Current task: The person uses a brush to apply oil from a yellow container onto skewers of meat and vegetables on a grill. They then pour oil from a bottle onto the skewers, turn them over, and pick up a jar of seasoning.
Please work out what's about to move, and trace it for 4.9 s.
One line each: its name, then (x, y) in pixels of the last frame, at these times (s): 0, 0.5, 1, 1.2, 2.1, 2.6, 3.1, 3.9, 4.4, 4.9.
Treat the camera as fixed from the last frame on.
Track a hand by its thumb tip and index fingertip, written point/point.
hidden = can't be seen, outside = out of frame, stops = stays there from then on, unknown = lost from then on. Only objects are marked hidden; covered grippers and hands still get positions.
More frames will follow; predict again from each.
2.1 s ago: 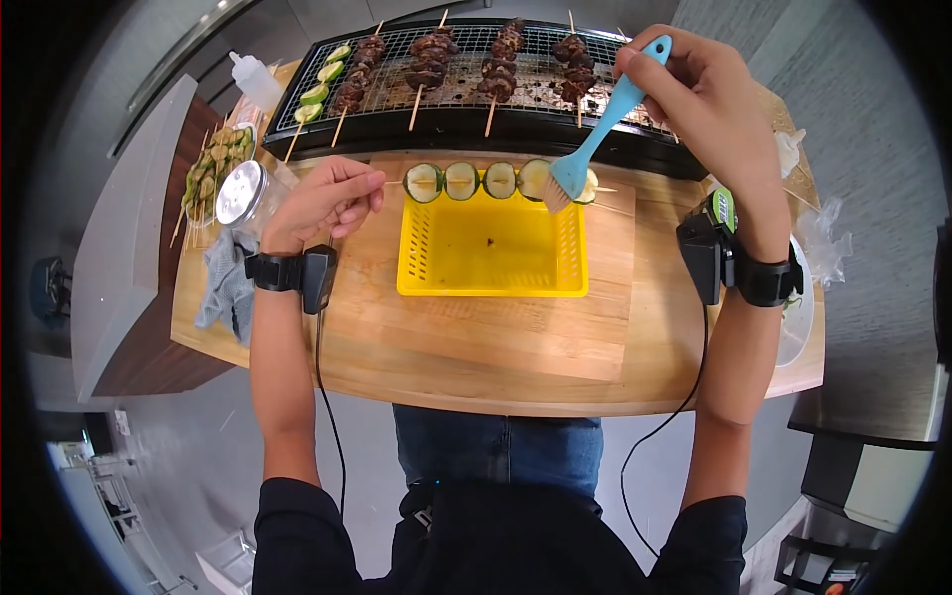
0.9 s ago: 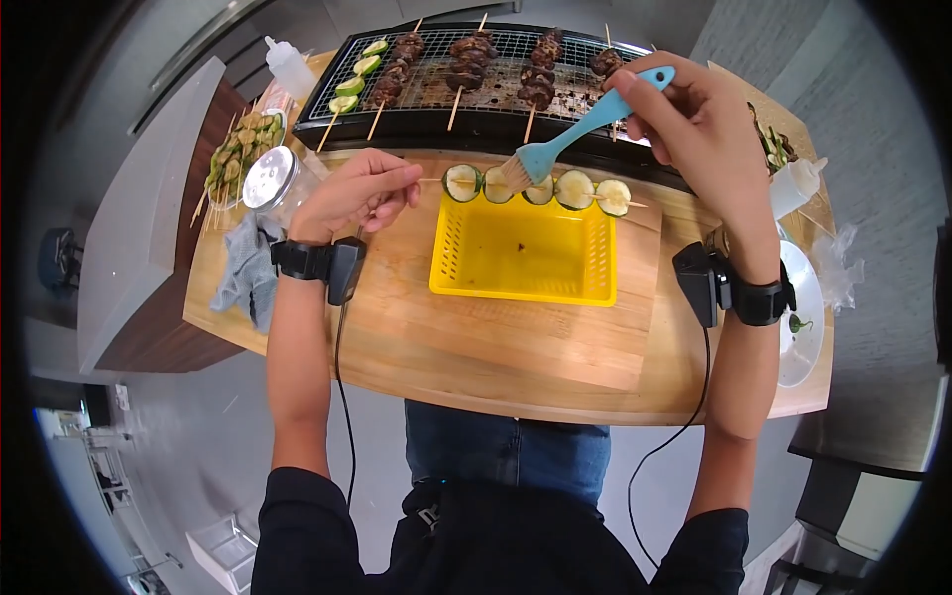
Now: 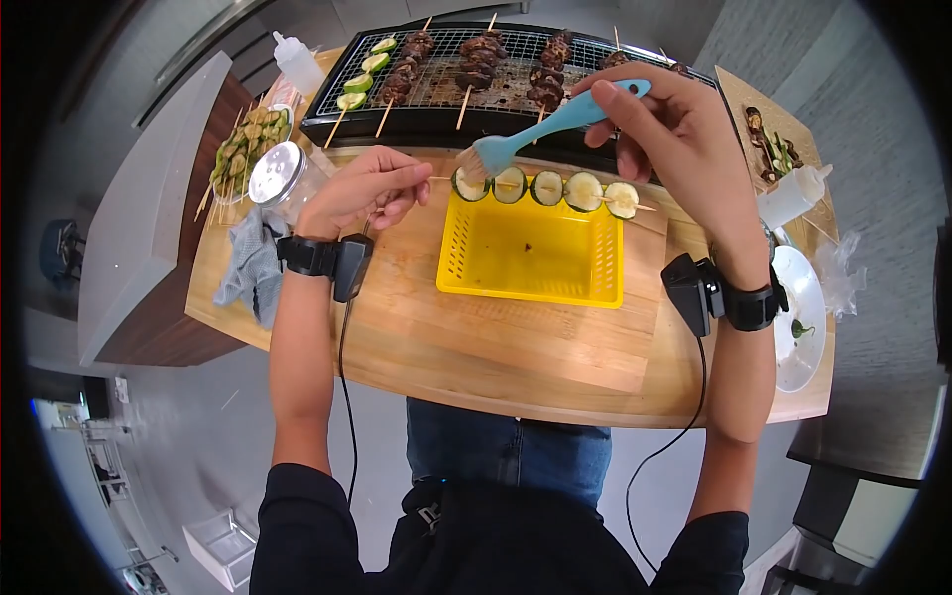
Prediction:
light blue basting brush: (547, 126) (550, 145) (584, 110) (566, 123) (576, 128) (602, 137) (621, 134) (629, 132) (628, 133) (645, 147)
skewer of five zucchini slices: (547, 189) (547, 187) (545, 198) (546, 208) (548, 212) (548, 212) (547, 209) stops
left hand: (426, 166)/(418, 202) (423, 161)/(419, 199) (425, 174)/(432, 193) (427, 178)/(434, 192) (429, 180)/(431, 203) (430, 179)/(425, 211) (426, 170)/(420, 207) (428, 182)/(432, 203) stops
right hand: (599, 97)/(583, 95) (593, 107)/(583, 108) (640, 71)/(618, 73) (617, 83)/(600, 83) (617, 90)/(607, 97) (640, 91)/(630, 91) (658, 82)/(644, 91) (668, 79)/(660, 83) (675, 76)/(667, 99) (676, 83)/(660, 93)

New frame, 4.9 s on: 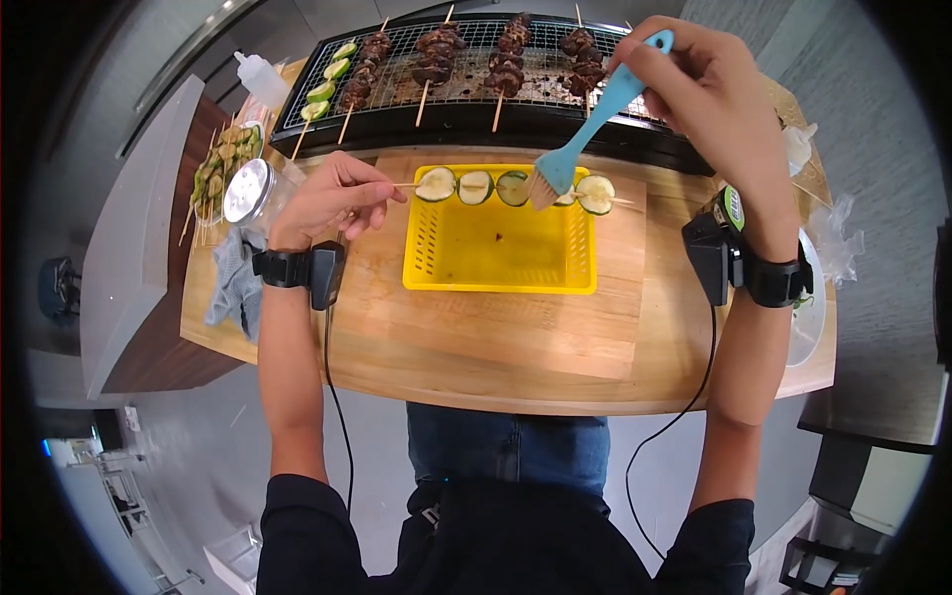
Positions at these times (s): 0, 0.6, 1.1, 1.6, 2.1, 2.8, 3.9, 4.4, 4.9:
light blue basting brush: (597, 119) (620, 106) (650, 117) (621, 128) (602, 153) (574, 227) (539, 243) stops
skewer of five zucchini slices: (513, 189) (514, 189) (510, 189) (510, 189) (512, 189) (500, 204) (460, 66) (593, 43) (638, 46)
grilled meat skewer: hidden hidden (659, 71) (659, 71) (659, 71) (659, 71) (659, 71) (662, 71) (691, 68)
left hand: (388, 188)/(397, 202) (389, 186)/(398, 198) (387, 182)/(395, 198) (388, 182)/(397, 196) (389, 176)/(397, 195) (382, 207)/(384, 230) (372, 163)/(387, 176) (596, 112)/(600, 133) (676, 103)/(673, 117)
right hand: (625, 47)/(611, 61) (664, 41)/(657, 64) (686, 44)/(675, 65) (660, 47)/(658, 76) (618, 95)/(615, 99) (611, 193)/(612, 196) (625, 174)/(625, 160) (681, 116)/(694, 138) (710, 106)/(716, 124)

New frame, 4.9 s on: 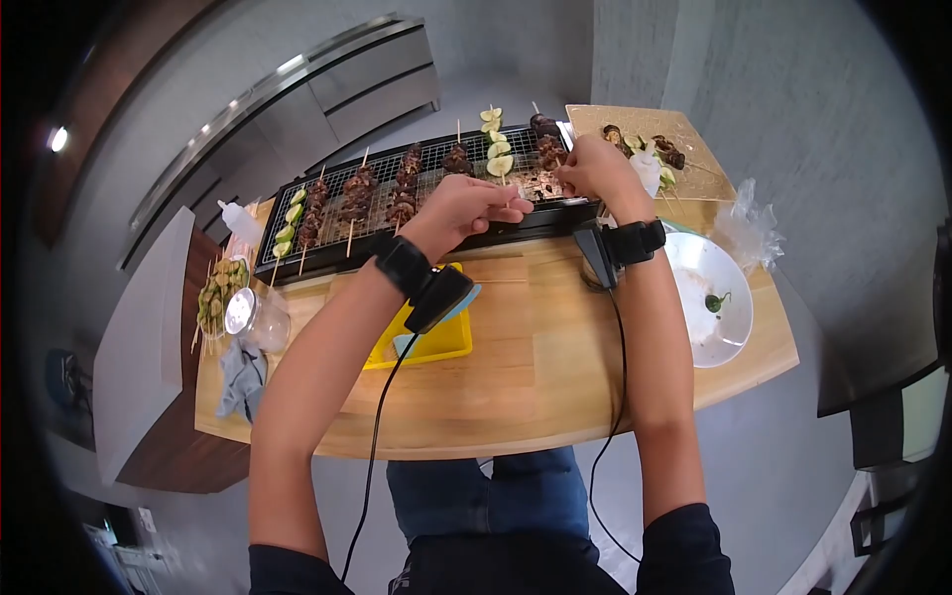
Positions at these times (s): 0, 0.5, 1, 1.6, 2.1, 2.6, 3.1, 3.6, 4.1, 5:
skewer of five zucchini slices: (497, 144) (501, 162) (503, 163) (496, 161) stops
skewer of four zucchini slices: (643, 150) (643, 150) (643, 150) (643, 150) (643, 150) (643, 150) (636, 150) (656, 67) (374, 109) (309, 190)
grilled meat skewer: (549, 143) (537, 157) stops
left hand: (512, 188)/(517, 199) (526, 202)/(520, 220) (520, 207)/(503, 232) (317, 229)/(324, 251) (305, 260)/(313, 276) (307, 263)/(316, 278) (308, 265)/(316, 279) (307, 265)/(316, 281) (318, 270)/(329, 278) (349, 248)/(367, 247)
right hand: (559, 172)/(570, 184) (548, 188)/(558, 193) (545, 186)/(562, 194) (675, 115)/(679, 131) (683, 190)/(692, 204) (678, 203)/(685, 215) (673, 193)/(679, 202) (678, 126)/(675, 136) (452, 172)/(452, 177) (378, 270)/(380, 262)

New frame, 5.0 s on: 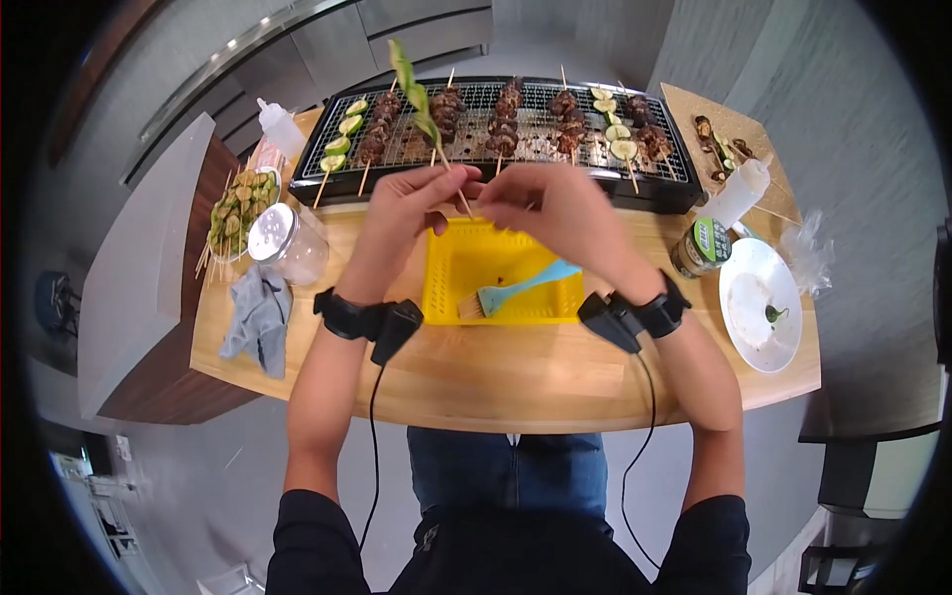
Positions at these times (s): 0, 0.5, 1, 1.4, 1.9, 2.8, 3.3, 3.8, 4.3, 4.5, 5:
light blue basting brush: (524, 286) (527, 284) (508, 264) (494, 268) (544, 161) (535, 168) (533, 130) (527, 184) (563, 152) (570, 162) (542, 145)
skewer of four zucchini slices: (414, 92) (439, 82) (488, 114) (521, 176) (527, 206) (521, 194) stops
left hand: (457, 174)/(472, 177) (405, 181)/(424, 182) (411, 193)/(428, 205) (410, 210)/(417, 236) (415, 224)/(413, 250) stops
right hand: (497, 208)/(496, 199) (577, 246)/(589, 223) (526, 230)/(535, 213) (501, 263)/(502, 244) (581, 109)/(565, 119) (560, 132)/(548, 130) (580, 111)/(564, 102) (557, 159)/(542, 148) (608, 102)/(593, 111) (605, 103)/(591, 113) (576, 114)/(566, 109)

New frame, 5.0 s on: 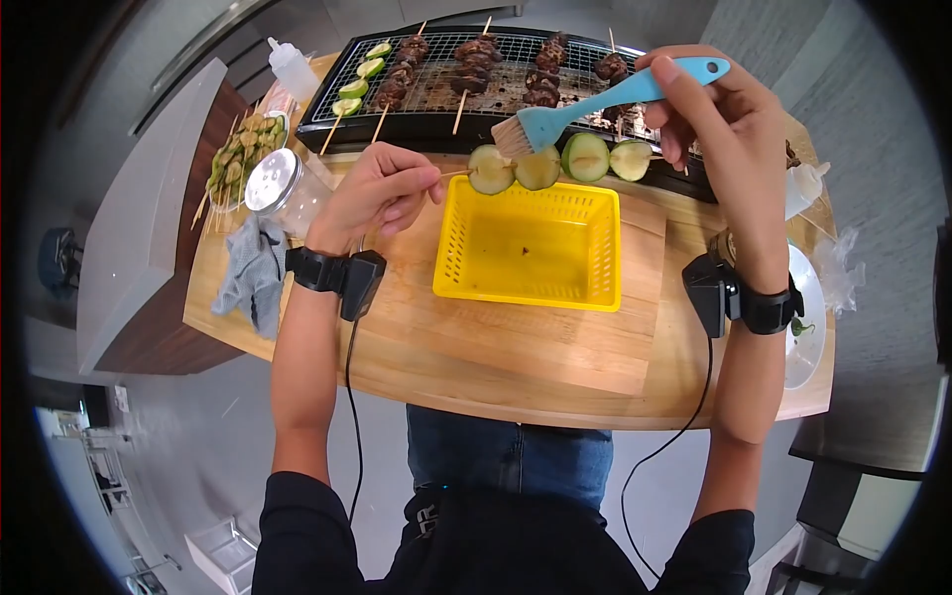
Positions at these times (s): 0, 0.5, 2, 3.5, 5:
light blue basting brush: (602, 101) (597, 126) (684, 81) (730, 97) (739, 73)
skewer of four zucchini slices: (561, 162) (557, 157) (546, 145) (531, 128) (531, 128)
left hand: (431, 171)/(433, 200) (429, 167)/(428, 197) (417, 160)/(413, 190) (409, 153)/(401, 188) (407, 145)/(402, 192)
right hand: (653, 71)/(637, 64) (644, 77)/(631, 72) (741, 49)/(724, 46) (787, 58)/(771, 63) (811, 54)/(790, 54)

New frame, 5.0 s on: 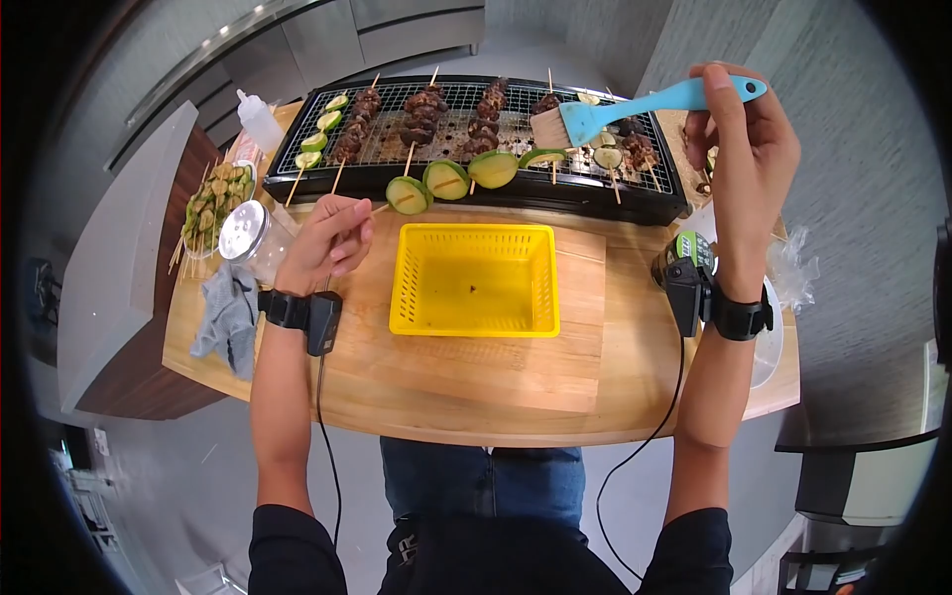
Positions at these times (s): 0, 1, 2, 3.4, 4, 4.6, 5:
light blue basting brush: (643, 106) (638, 108) (563, 124) (529, 131) (528, 136) (528, 157) (513, 151)
skewer of four zucchini slices: (470, 176) (470, 176) (476, 181) (475, 178) (477, 181) (474, 175) (482, 195)
right hand: (711, 73)/(693, 77) (691, 73)/(682, 76) (613, 95)/(606, 92) (579, 113)/(566, 100) (583, 116)/(574, 102) (568, 132)/(561, 127) (562, 129)/(552, 113)

